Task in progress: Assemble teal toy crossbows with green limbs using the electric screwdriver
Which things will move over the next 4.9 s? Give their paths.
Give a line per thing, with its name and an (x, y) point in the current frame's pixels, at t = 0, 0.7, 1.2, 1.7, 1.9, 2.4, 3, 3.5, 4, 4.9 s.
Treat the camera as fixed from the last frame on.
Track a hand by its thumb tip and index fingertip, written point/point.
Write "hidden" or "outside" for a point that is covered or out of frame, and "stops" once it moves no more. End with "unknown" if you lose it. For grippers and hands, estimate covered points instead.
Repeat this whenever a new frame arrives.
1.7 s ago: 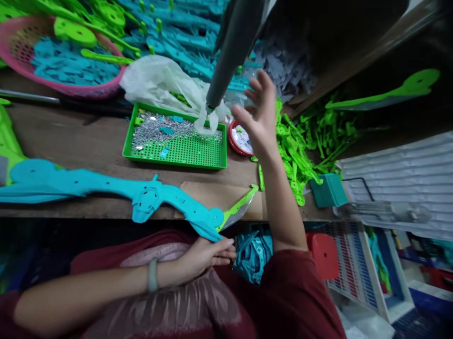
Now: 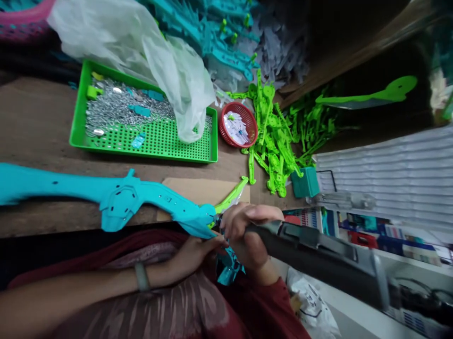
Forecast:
grey electric screwdriver: (311, 252) (295, 234) (286, 218) (293, 100) (260, 66) (266, 99) (296, 127) (273, 127) (249, 101) (253, 98)
white plastic bag of small green parts: (142, 58) (142, 58) (142, 58) (139, 42) (137, 35) (143, 38) (158, 62) (148, 58) (143, 53) (143, 53)
left hand: (229, 237)/(221, 250) (228, 232)/(224, 246) (230, 268)/(220, 283) unknown
right hand: (246, 234)/(250, 214) (232, 229)/(232, 211) (259, 247)/(248, 211) (248, 95)/(259, 88) (221, 66)/(225, 69) (216, 89)/(229, 77) (238, 110)/(253, 92) (228, 112)/(244, 97) (210, 92)/(225, 87) (222, 85)/(220, 93)

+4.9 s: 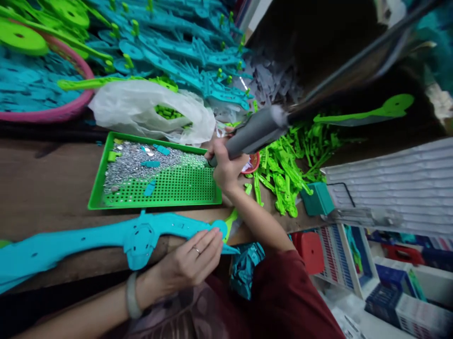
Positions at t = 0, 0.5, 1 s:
teal toy crossbow with green limbs: (140, 241) (129, 239) (132, 237)
grey electric screwdriver: (251, 135) (272, 193) (305, 285)

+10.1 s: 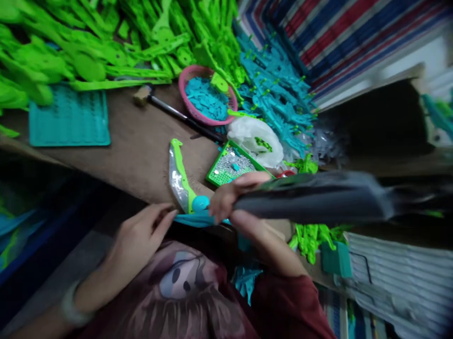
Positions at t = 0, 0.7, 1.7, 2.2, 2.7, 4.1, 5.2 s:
teal toy crossbow with green limbs: (242, 231) (243, 225) (243, 223) (239, 224) (235, 225) (241, 224) (241, 219)
small hammer with black grip: (178, 115) (178, 115) (178, 115) (195, 142) (199, 179) (310, 261) (298, 227)
left hand: (174, 215)/(175, 213) (265, 237)/(261, 223) (264, 244)/(263, 228) (245, 246)/(249, 235) (245, 243)/(253, 234) (244, 242)/(261, 233) (253, 231)/(255, 222)

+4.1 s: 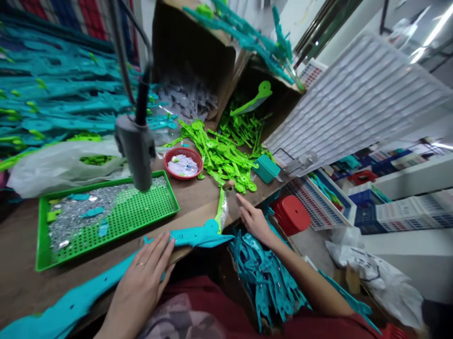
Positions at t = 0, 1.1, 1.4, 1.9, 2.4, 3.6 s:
teal toy crossbow with green limbs: (149, 256) (143, 254) (135, 264) (141, 265) (142, 263) (114, 253)
small hammer with black grip: (241, 202) (216, 189) stops
left hand: (172, 262)/(177, 237) (167, 246)/(165, 235) (171, 248)/(163, 235) (172, 250)/(166, 236) (173, 250)/(167, 236) (153, 240)/(146, 229)
right hand: (242, 206)/(236, 196) (177, 161)/(174, 163) (187, 169)/(183, 170) (193, 234)/(187, 239) (193, 236)/(186, 241) (199, 223)/(196, 211)

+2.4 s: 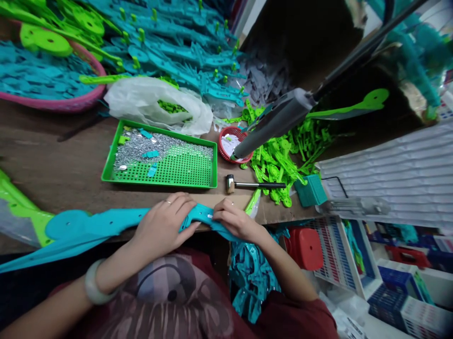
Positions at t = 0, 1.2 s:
teal toy crossbow with green limbs: (170, 218) (161, 199)
left hand: (198, 222)/(197, 206) (193, 206)/(187, 191)
right hand: (220, 220)/(212, 221) (240, 213)/(240, 200)

